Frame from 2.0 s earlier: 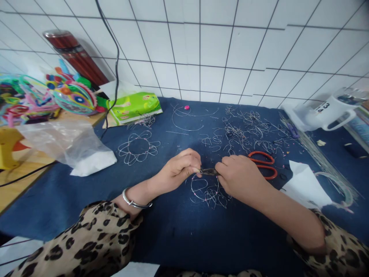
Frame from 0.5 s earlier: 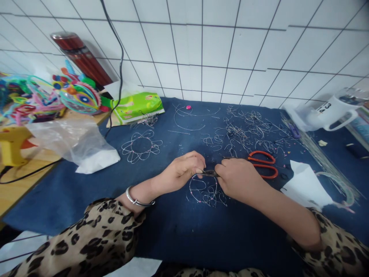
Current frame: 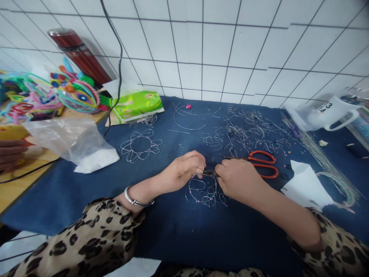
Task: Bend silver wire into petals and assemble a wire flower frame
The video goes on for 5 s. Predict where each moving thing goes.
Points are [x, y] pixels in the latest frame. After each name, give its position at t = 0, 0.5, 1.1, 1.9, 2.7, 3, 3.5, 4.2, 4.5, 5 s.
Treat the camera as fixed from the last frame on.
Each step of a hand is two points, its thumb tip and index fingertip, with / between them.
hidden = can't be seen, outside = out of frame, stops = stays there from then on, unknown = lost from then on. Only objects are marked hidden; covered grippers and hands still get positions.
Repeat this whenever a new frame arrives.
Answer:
yellow-handled pliers: [215, 173] [216, 173] [217, 171] [217, 172] [217, 163] [216, 164] [222, 162] [220, 165] [220, 162] [217, 164]
silver wire ring with petal loop: [202, 188] [204, 186] [204, 185] [203, 186] [203, 181] [205, 181] [208, 177] [207, 182] [207, 186] [209, 190]
left hand: [202, 170]/[203, 177] [202, 169]/[202, 176] [200, 168]/[202, 173] [200, 167]/[201, 172] [199, 161]/[198, 166] [199, 163]/[200, 167] [199, 163]/[198, 165] [200, 165]/[200, 169] [201, 169]/[200, 174] [202, 176]/[202, 181]
right hand: [220, 175]/[221, 176] [220, 174]/[221, 175] [219, 172]/[223, 173] [218, 174]/[223, 175] [213, 169]/[215, 172] [212, 171]/[209, 166] [214, 166]/[213, 166] [213, 169]/[211, 164] [213, 167]/[208, 165] [214, 176]/[208, 173]

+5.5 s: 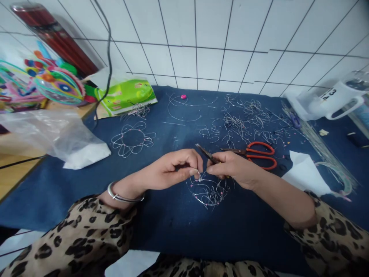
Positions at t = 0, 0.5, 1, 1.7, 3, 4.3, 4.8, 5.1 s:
yellow-handled pliers: [212, 158] [214, 157] [214, 156] [201, 152] [207, 150] stops
silver wire ring with petal loop: [207, 187] [204, 186] [204, 184] [188, 169] [194, 174] stops
left hand: [197, 172]/[197, 176] [195, 172]/[195, 174] [195, 169]/[194, 170] [185, 157]/[183, 158] [188, 159]/[189, 160] [189, 159]/[189, 159] [189, 158]/[190, 159] [190, 155]/[189, 157]
right hand: [207, 172]/[209, 172] [206, 165]/[208, 168] [206, 162]/[209, 166] [204, 151]/[199, 150] [198, 168]/[192, 156] [199, 166]/[194, 154] [199, 165]/[201, 160] [200, 164]/[199, 160]

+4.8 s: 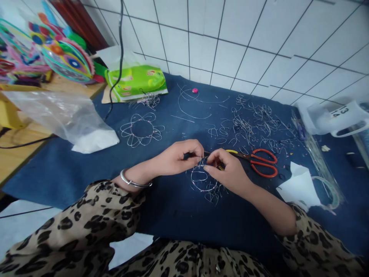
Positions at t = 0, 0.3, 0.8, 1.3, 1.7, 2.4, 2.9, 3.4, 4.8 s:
silver wire ring with petal loop: [204, 176] [205, 175] [205, 174] [205, 173] [204, 170] [206, 173] [209, 171] [210, 170] [206, 175]
left hand: [199, 160]/[201, 161] [201, 158]/[200, 160] [198, 159]/[198, 161] [195, 157]/[196, 159] [196, 156]/[196, 157] [197, 162]/[197, 161] [199, 162]/[199, 164] [199, 162]/[200, 163] [192, 161]/[192, 170]
right hand: [207, 167]/[209, 163] [208, 166]/[208, 162] [209, 165]/[208, 166] [211, 164]/[209, 165] [211, 164]/[209, 164] [211, 163]/[209, 166] [213, 161]/[212, 162] [214, 162]/[213, 162] [210, 167]/[208, 167]

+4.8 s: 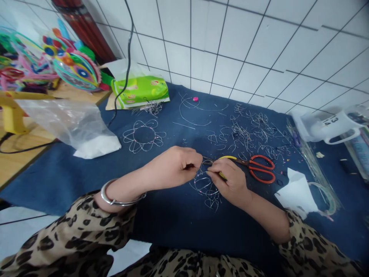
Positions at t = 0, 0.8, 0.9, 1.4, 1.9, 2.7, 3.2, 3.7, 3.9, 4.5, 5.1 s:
silver wire ring with petal loop: [206, 180] [206, 178] [206, 179] [207, 179] [211, 177] [211, 177] [212, 178] [213, 177] [214, 178] [213, 173] [199, 162]
left hand: [193, 166]/[193, 175] [192, 164]/[197, 173] [192, 165]/[197, 173] [196, 165]/[199, 172] [204, 164]/[204, 168] [208, 163]/[206, 167] [208, 163]/[205, 166] [212, 165]/[208, 169] [213, 163]/[208, 166] [208, 160]/[209, 161] [194, 146]/[192, 148]
right hand: [210, 173]/[208, 173] [213, 171]/[210, 172] [213, 171]/[210, 172] [212, 171]/[210, 173] [215, 170]/[214, 170] [217, 171]/[214, 168] [218, 170]/[215, 168] [218, 170]/[218, 170] [219, 169]/[218, 169] [219, 166]/[218, 164] [227, 156]/[223, 154]

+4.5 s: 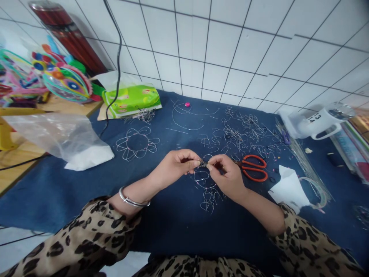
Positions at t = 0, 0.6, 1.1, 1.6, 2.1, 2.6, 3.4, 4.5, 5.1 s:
yellow-handled pliers: [217, 165] [217, 165] [209, 165] [212, 160] [216, 157] [210, 162] stops
silver wire ring with petal loop: [205, 175] [191, 165] [186, 165] [188, 166] [190, 168] [193, 171] [199, 170] stops
left hand: [200, 163]/[201, 164] [185, 150]/[184, 152] [183, 148]/[183, 152] [185, 148]/[184, 153] [186, 151]/[185, 155] [190, 154]/[189, 159] [192, 158]/[192, 163] [193, 158]/[190, 163] [193, 161]/[193, 164]
right hand: [211, 167]/[209, 166] [218, 157]/[214, 156] [216, 172]/[208, 162] [213, 165]/[214, 164] [211, 163]/[216, 156] [209, 167]/[213, 158] [212, 167]/[215, 162] [212, 168]/[214, 160] [213, 169]/[217, 168]

